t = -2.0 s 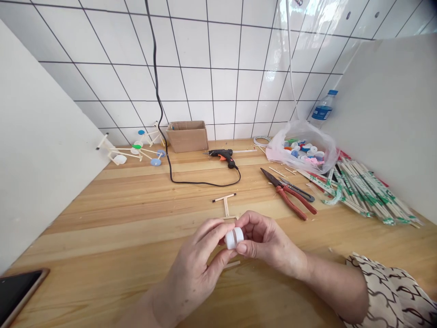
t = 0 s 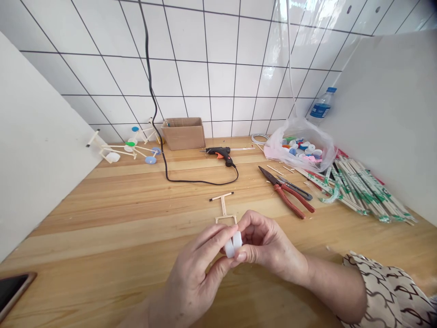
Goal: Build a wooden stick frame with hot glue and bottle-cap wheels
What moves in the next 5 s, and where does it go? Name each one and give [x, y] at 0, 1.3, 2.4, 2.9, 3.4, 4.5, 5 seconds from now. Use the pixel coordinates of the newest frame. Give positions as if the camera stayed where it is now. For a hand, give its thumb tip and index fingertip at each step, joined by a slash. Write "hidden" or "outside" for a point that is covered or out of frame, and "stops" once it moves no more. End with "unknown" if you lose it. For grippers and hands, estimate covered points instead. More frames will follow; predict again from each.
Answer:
white plastic bottle cap: [229, 248] [228, 243] [226, 244] [216, 234] [226, 249] [224, 243] [224, 244]
white plastic bottle cap: [237, 241] [236, 239] [234, 241] [226, 235] [234, 251] [231, 246] [232, 246]
left hand: [233, 253]/[241, 229] [232, 248]/[237, 231] [234, 249]/[240, 232] [227, 239]/[232, 242] [236, 251]/[236, 267] [228, 240]/[236, 253] [231, 239]/[233, 252]
right hand: [238, 260]/[241, 239] [238, 256]/[236, 240] [238, 244]/[234, 241] [238, 231]/[232, 241] [237, 265]/[221, 244] [233, 261]/[220, 235] [233, 249]/[230, 240]

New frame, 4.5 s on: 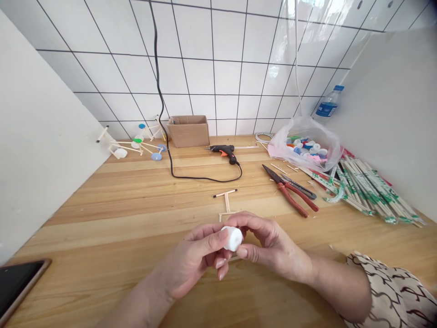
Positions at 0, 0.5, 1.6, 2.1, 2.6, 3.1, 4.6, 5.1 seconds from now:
white plastic bottle cap: [228, 237] [228, 237] [229, 238] [230, 238] [235, 229] [230, 239] [227, 239] [228, 235]
white plastic bottle cap: [235, 240] [236, 239] [236, 240] [237, 242] [243, 227] [236, 235] stops
left hand: [233, 233]/[240, 247] [235, 232]/[236, 246] [234, 231]/[236, 248] [244, 234]/[240, 255] [237, 235]/[237, 227] [239, 244]/[240, 223] [236, 246]/[243, 243] [236, 245]/[243, 230]
right hand: [238, 253]/[225, 229] [238, 242]/[234, 234] [238, 255]/[229, 232] [233, 255]/[223, 230] [239, 235]/[232, 236] [241, 231]/[232, 248] [244, 228]/[237, 257] [242, 235]/[238, 255]

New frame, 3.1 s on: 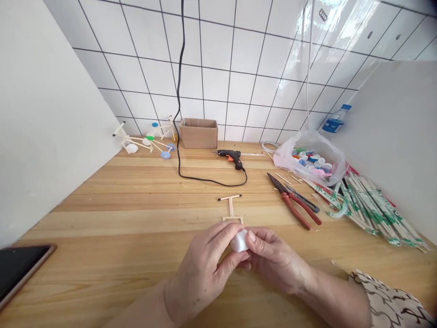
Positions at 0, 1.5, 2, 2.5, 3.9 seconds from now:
white plastic bottle cap: [236, 242] [233, 242] [234, 239] [231, 233] [240, 245]
left hand: [245, 249]/[247, 228] [242, 250]/[248, 248] [242, 249]/[248, 236] [242, 237]/[247, 235] [246, 257]/[250, 230]
right hand: [249, 236]/[238, 252] [251, 233]/[242, 262] [249, 240]/[242, 260] [250, 227]/[239, 266] [256, 238]/[239, 257]

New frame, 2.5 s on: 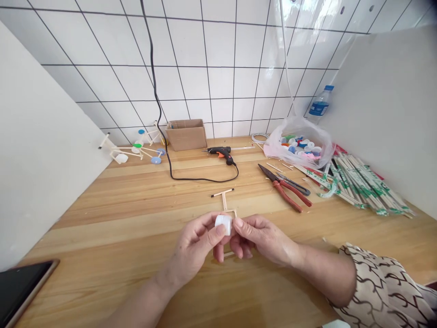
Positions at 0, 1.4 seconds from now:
white plastic bottle cap: [220, 225] [229, 234]
white plastic bottle cap: [227, 225] [236, 230]
left hand: [228, 226]/[236, 224] [235, 245]/[238, 220]
right hand: [235, 217]/[230, 254] [241, 226]/[230, 245]

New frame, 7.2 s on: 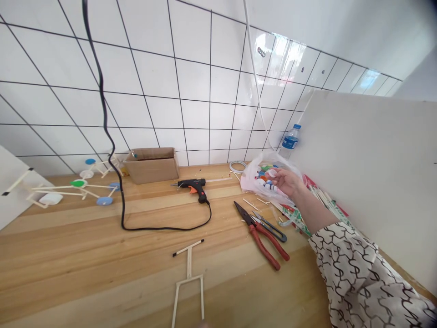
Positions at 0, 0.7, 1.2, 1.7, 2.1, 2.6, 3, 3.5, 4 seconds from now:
white plastic bottle cap: [272, 173] [259, 197] [218, 301] [210, 323] outside outside outside outside outside
right hand: [271, 166]/[267, 167] [265, 197]/[260, 193] [224, 312]/[213, 284] outside/[198, 312] outside outside outside/[206, 316] outside outside

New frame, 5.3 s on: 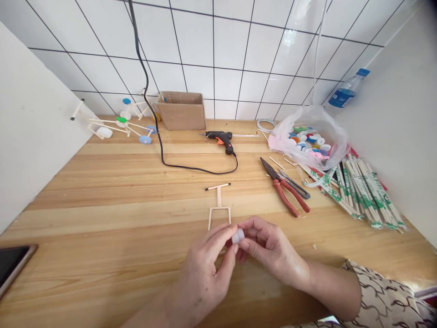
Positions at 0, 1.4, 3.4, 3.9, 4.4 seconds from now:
white plastic bottle cap: [236, 238] [235, 235] hidden hidden [230, 231]
right hand: [239, 241]/[236, 235] [241, 232]/[236, 234] [307, 146]/[307, 143] [299, 149]/[298, 145] [277, 194]/[266, 177]

